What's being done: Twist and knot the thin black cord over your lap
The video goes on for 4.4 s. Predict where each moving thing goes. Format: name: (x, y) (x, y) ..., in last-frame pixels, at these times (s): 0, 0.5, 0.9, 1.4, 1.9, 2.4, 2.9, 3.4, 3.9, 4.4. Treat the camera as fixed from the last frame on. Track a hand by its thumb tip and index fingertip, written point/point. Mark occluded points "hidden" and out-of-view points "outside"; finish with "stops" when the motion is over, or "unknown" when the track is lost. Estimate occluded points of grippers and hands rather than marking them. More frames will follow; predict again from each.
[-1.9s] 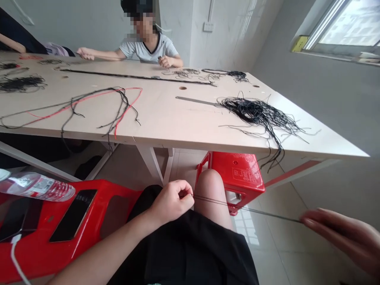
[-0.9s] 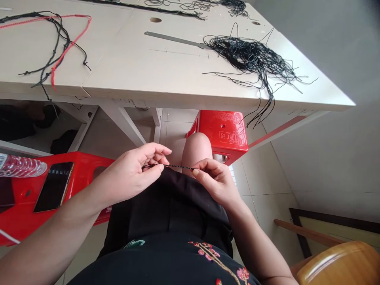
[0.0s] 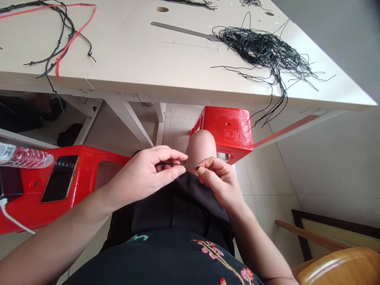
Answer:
thin black cord: (189, 166) (190, 169) (190, 170) (187, 170) (184, 172) (186, 170) (181, 166) stops
left hand: (183, 169)/(187, 160) (187, 170)/(189, 173) (185, 171)/(187, 175) (182, 169)/(184, 174) (181, 173)/(181, 174) (181, 172)/(181, 172) (181, 172)/(181, 173) (180, 172)/(178, 173) (182, 167)/(182, 173) (182, 167)/(183, 172)
right hand: (198, 168)/(198, 173) (192, 170)/(193, 176) (194, 168)/(196, 176) (190, 170)/(188, 175) (187, 173)/(187, 179) (190, 168)/(192, 176) (184, 167)/(184, 173) stops

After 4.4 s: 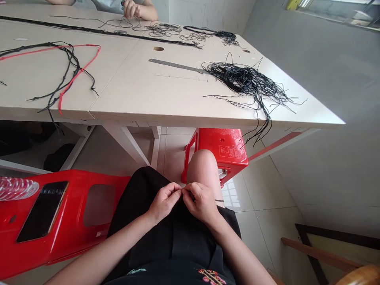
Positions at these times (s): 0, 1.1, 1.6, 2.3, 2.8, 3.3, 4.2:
thin black cord: (182, 188) (185, 196) (179, 199) (176, 198) (176, 199) (176, 193) (187, 186)
left hand: (182, 190)/(183, 195) (128, 198)/(126, 185) (66, 210)/(39, 209) (65, 211)/(27, 209) (63, 212)/(26, 208) (75, 201)/(55, 191) (179, 189)/(178, 190)
right hand: (186, 191)/(185, 196) (186, 196)/(186, 197) (182, 200)/(184, 200) (179, 199)/(183, 198) (178, 199)/(182, 199) (180, 192)/(181, 196) (198, 188)/(197, 187)

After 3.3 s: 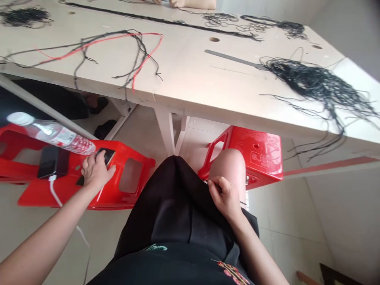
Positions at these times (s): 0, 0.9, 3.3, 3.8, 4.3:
thin black cord: (208, 182) (225, 178) hidden hidden (294, 211)
left hand: (119, 164)/(107, 152) (218, 178)/(214, 179) unknown
right hand: (212, 182)/(211, 186) (238, 183)/(234, 182) unknown

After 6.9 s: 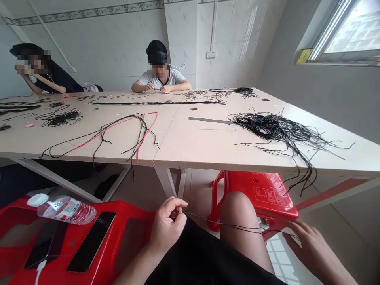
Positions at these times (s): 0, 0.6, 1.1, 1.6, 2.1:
thin black cord: (193, 215) (213, 221) (252, 246) (245, 245) (244, 246)
left hand: (180, 212)/(188, 208) (208, 222)/(212, 204) (133, 222)/(127, 212) (110, 236)/(96, 226) (109, 239)/(93, 227)
right hand: (280, 228)/(278, 224) (219, 220)/(218, 224) (209, 239)/(211, 246) (203, 242)/(206, 249) (203, 244)/(206, 249)

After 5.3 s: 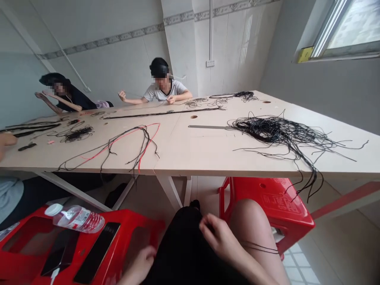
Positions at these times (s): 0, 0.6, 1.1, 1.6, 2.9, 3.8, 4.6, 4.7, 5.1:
thin black cord: (256, 247) (196, 207) (206, 213) (204, 211) (198, 205) (201, 215) (196, 221) (194, 221) (203, 204)
left hand: (164, 242)/(166, 234) (194, 213)/(195, 213) (202, 216)/(204, 219) (199, 211)/(201, 205) (187, 207)/(187, 196) (196, 215)/(202, 217) (190, 221)/(192, 225) (189, 223)/(191, 227) (200, 206)/(199, 208)
right hand: (201, 225)/(202, 233) (198, 209)/(199, 215) (210, 209)/(212, 217) (208, 212)/(210, 218) (210, 206)/(210, 214) (203, 216)/(200, 221) (200, 219)/(197, 225) (200, 220)/(198, 226) (210, 210)/(207, 200)

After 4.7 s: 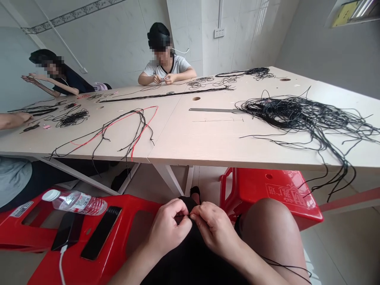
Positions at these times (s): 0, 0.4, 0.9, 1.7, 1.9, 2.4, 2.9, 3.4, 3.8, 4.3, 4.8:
thin black cord: (189, 215) (199, 200) (204, 201) (203, 205) (205, 207) (208, 208) (207, 207) (206, 205) (207, 206) (227, 220) (230, 160)
left hand: (184, 217)/(185, 222) (195, 201)/(195, 202) (202, 201)/(205, 200) (201, 207)/(199, 194) (202, 208)/(202, 196) (204, 213)/(205, 197) (202, 210)/(203, 198) (203, 209)/(203, 199) (204, 210)/(204, 197) (212, 218)/(210, 216) (211, 158)/(209, 157)
right hand: (196, 215)/(193, 221) (207, 207)/(204, 196) (207, 204)/(205, 199) (208, 208)/(207, 211) (209, 208)/(209, 215) (211, 207)/(214, 215) (210, 208)/(209, 212) (209, 209)/(205, 210) (211, 208)/(205, 204) (247, 221)/(248, 227) (250, 165)/(260, 176)

